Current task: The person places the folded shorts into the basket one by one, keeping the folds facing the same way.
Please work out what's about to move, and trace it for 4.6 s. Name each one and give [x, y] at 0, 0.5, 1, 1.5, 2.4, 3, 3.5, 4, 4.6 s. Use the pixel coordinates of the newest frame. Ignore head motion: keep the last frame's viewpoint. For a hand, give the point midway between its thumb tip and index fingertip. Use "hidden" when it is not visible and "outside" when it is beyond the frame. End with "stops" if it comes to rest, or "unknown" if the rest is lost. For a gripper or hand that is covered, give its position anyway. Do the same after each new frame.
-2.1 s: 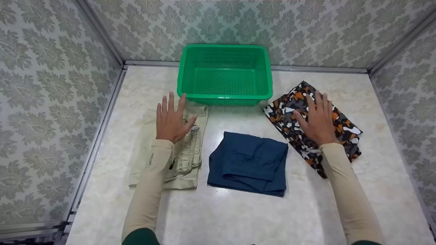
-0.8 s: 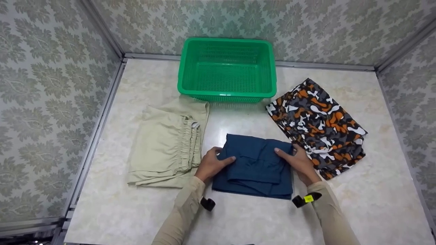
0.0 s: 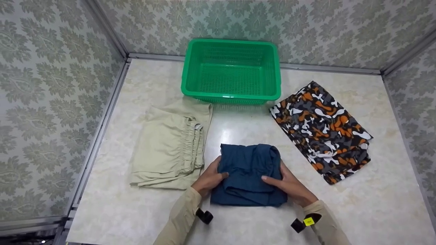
dark blue folded shorts: [249, 174] [245, 137] [239, 81] [236, 72] [226, 76] stops
orange camouflage folded shorts: [322, 131] [322, 131] [322, 131] [322, 131] [322, 131] [322, 131] [323, 128] [317, 136] [303, 151]
left hand: [223, 161] [219, 130] [211, 71] [218, 66] [223, 85] [225, 82] [233, 142] [240, 157] [247, 149]
right hand: [265, 161] [263, 127] [255, 76] [255, 65] [234, 88] [251, 74] [286, 108] [276, 127] [261, 152]

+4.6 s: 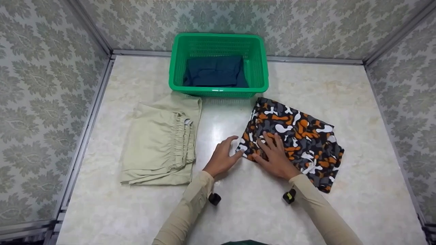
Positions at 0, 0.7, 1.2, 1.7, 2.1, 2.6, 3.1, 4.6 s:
orange camouflage folded shorts: [292, 142] [268, 141] [256, 141] [250, 141] [249, 142] [249, 141] [250, 140] [221, 61]
left hand: [237, 142] [225, 136] [222, 140] [212, 137] [211, 136] [208, 137] [208, 136] [183, 56]
right hand: [252, 144] [234, 156] [233, 150] [287, 130] [279, 136] [277, 129] [277, 137] [249, 56]

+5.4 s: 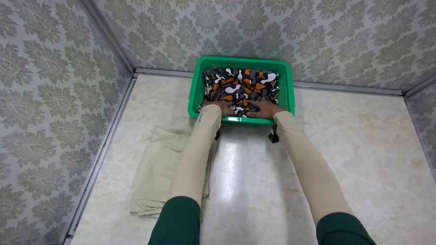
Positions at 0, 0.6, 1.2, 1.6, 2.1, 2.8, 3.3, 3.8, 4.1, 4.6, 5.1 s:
beige folded shorts: [174, 170] [174, 170] [175, 172] [183, 176] [212, 182] [242, 176] [251, 172] [257, 171] stops
left hand: [229, 105] [229, 98] [187, 140] [197, 156] [229, 176] [259, 179] [267, 179] [246, 168] [215, 162] [223, 162] [216, 159]
right hand: [245, 105] [245, 102] [291, 131] [295, 161] [277, 158] [283, 164] [277, 167] [281, 170] [285, 166] stops

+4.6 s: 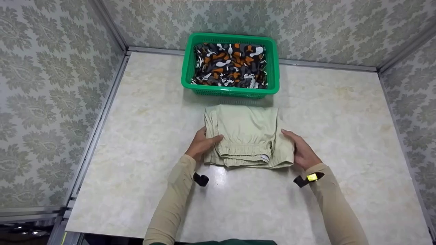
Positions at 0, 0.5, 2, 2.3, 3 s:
beige folded shorts: [247, 137] [247, 135] [233, 62] [233, 65] [229, 67]
left hand: [215, 129] [209, 127] [198, 56] [204, 58] [217, 73]
right hand: [273, 129] [272, 130] [259, 63] unknown

